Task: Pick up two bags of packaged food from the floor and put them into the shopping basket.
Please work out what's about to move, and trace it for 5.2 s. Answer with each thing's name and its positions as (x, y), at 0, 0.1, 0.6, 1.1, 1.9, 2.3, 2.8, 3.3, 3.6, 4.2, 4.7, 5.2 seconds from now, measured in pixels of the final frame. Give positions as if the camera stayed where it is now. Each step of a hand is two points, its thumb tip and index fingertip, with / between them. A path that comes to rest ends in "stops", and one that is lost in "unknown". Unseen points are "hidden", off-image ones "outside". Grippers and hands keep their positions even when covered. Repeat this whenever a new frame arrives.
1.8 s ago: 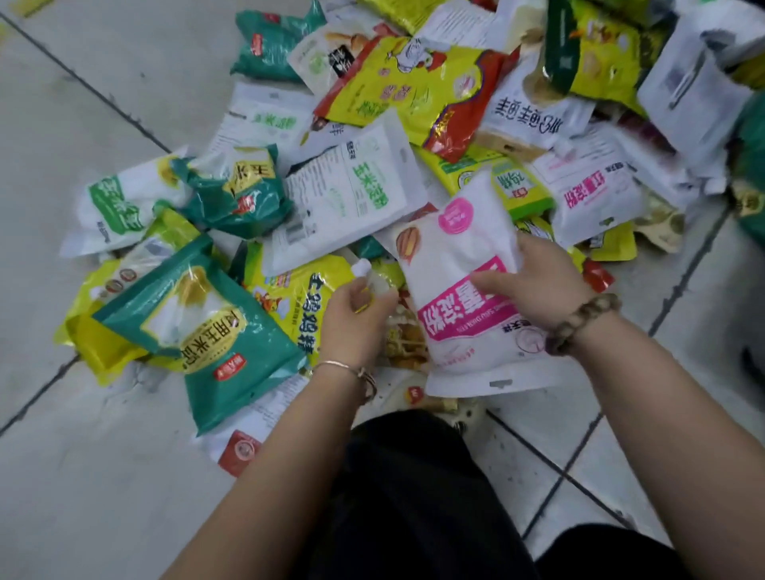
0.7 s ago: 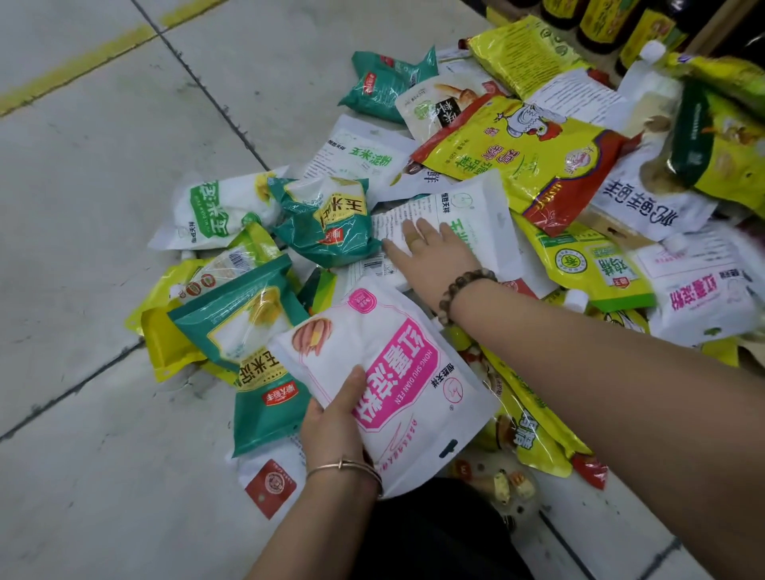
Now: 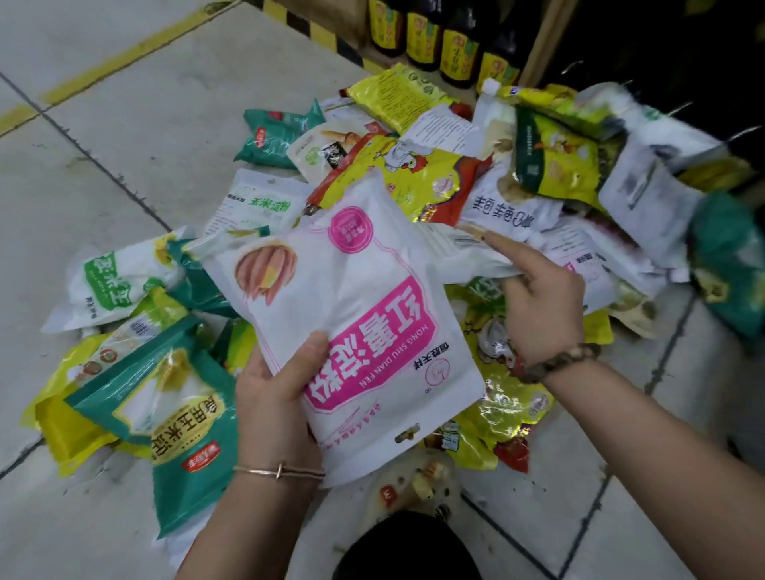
white and pink sweet potato starch bag: (347, 329) (367, 326) (464, 339) outside hidden outside outside outside outside outside outside hidden
white and green corn starch bag: (460, 254) (498, 253) outside hidden hidden outside outside outside outside outside stops
left hand: (335, 340)/(312, 307) (346, 337)/(333, 302) (432, 320)/(423, 304) unknown
right hand: (511, 276)/(485, 228) (551, 275)/(544, 225) outside unknown

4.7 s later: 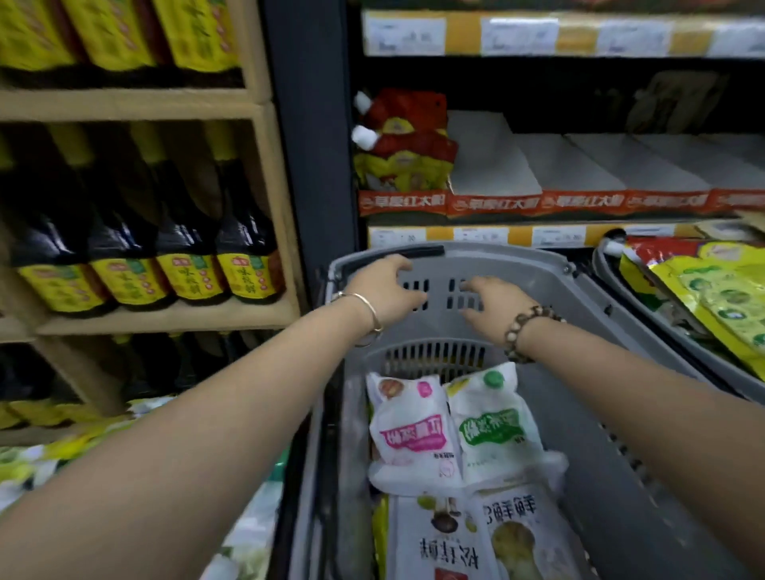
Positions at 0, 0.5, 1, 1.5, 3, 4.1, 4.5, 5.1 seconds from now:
white and pink sweet potato starch bag: hidden outside outside outside (98, 543) (56, 563) (33, 543) outside
white matsutake seasoning pouch: (201, 462) (201, 462) (201, 462) (201, 462) (227, 461) (227, 430) (218, 452) (172, 407)
left hand: (420, 293)/(405, 260) (81, 407)/(74, 354) (80, 543)/(84, 498) outside/(109, 530) (66, 549)/(61, 553) (37, 557)/(33, 557) (2, 529)/(0, 543) outside
right hand: (452, 303)/(453, 278) (157, 339)/(162, 304) (177, 520)/(187, 492) outside/(205, 527) (219, 514)/(232, 508) (226, 446)/(229, 434) (240, 434)/(229, 443) (177, 386)/(151, 418)

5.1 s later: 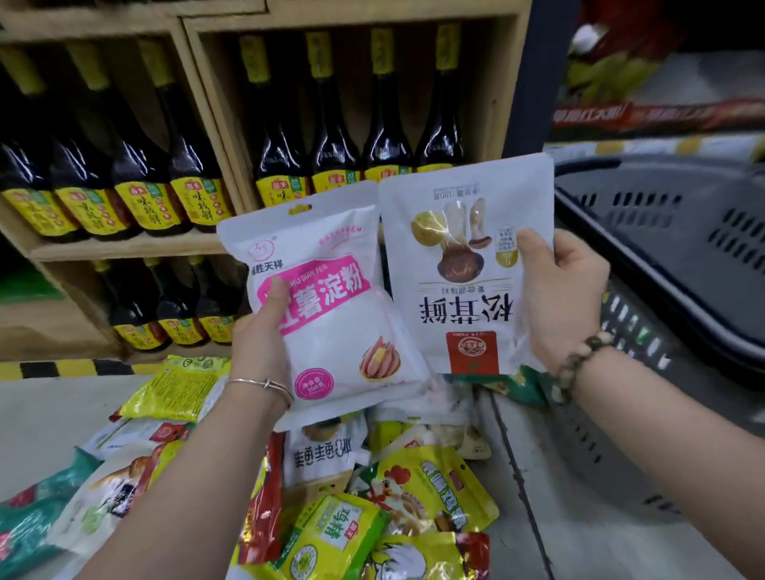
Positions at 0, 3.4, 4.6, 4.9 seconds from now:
white matsutake seasoning pouch: (469, 269) (757, 391) hidden hidden
right hand: (522, 231)/(514, 252) outside/(739, 393) (448, 329)/(426, 299) (381, 445)/(363, 413)

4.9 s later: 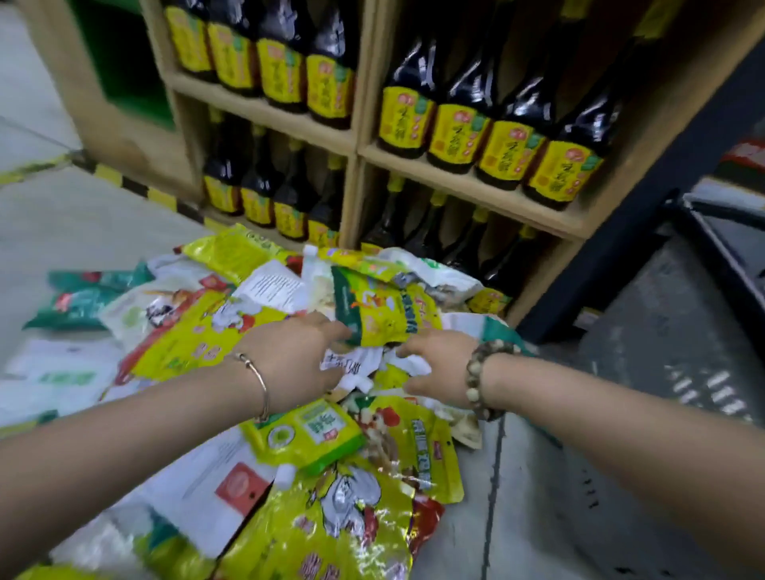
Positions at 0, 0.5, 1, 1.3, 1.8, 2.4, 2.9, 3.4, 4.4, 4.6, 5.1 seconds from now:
yellow-green Haday chicken essence spout pouch: (305, 433) (296, 437) (315, 388) (328, 406) (265, 459) (258, 469) (245, 459) (365, 296) outside (703, 354) (642, 361)
yellow and red chicken powder bag with rooster: (335, 520) (335, 520) (335, 520) (335, 520) (335, 520) (336, 553) (368, 480) (592, 342) outside outside (731, 395)
left hand: (347, 357)/(355, 320) (269, 421)/(284, 396) (304, 405)/(300, 387) (315, 444)/(315, 391) (246, 467)/(241, 454) (240, 479)/(234, 465) (226, 489)/(220, 482) (325, 343)/(318, 321) (758, 317)/(720, 306) (676, 352)/(649, 349) (615, 367)/(602, 363)
right hand: (392, 378)/(387, 345) (311, 495)/(289, 419) (352, 356)/(339, 359) (362, 348)/(363, 366) (349, 506)/(376, 456) (327, 537)/(366, 471) (386, 471)/(408, 460) (614, 345)/(649, 384) outside outside (759, 392)/outside

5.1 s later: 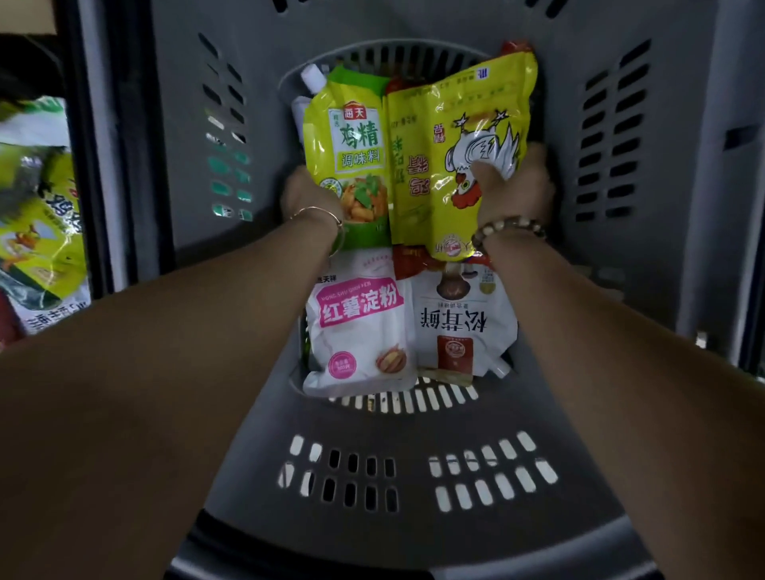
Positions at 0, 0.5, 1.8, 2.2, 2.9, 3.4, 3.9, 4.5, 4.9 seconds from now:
yellow and dark green chicken essence pouch: (133, 350) (133, 350) (133, 350) (133, 350) (166, 343) (127, 421) (141, 418) (138, 420) (58, 469)
cream seasoning pouch with green print and barcode: hidden hidden hidden hidden hidden (104, 345) (125, 347) (147, 359) (102, 400)
left hand: (315, 190)/(315, 176) (361, 239)/(346, 182) outside outside (158, 412)/(160, 397) (104, 419)/(144, 402) (139, 412)/(144, 417) (131, 414)/(135, 421) (43, 448)/(45, 467)
right hand: (478, 158)/(520, 145) (437, 245)/(439, 180) outside (56, 422)/(56, 382) (171, 342)/(173, 290) (142, 412)/(148, 401) (162, 344)/(139, 289) (173, 351)/(186, 332) (143, 376)/(151, 362)

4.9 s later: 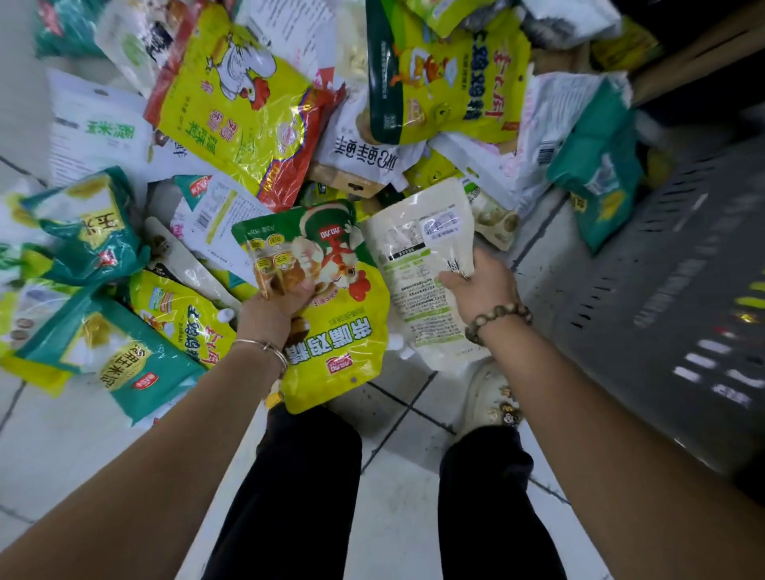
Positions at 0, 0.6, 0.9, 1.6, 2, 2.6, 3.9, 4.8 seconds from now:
yellow and dark green chicken essence pouch: (317, 305) (391, 317) outside outside (707, 365) (738, 359) outside hidden
cream seasoning pouch with green print and barcode: (428, 273) outside outside outside outside outside outside outside
left hand: (307, 274)/(296, 294) (385, 193)/(361, 244) outside outside (708, 345)/(701, 336) (712, 371)/(764, 299) outside (129, 513)/(81, 426)
right hand: (443, 269)/(450, 259) outside outside outside outside outside outside (367, 412)/(368, 338)

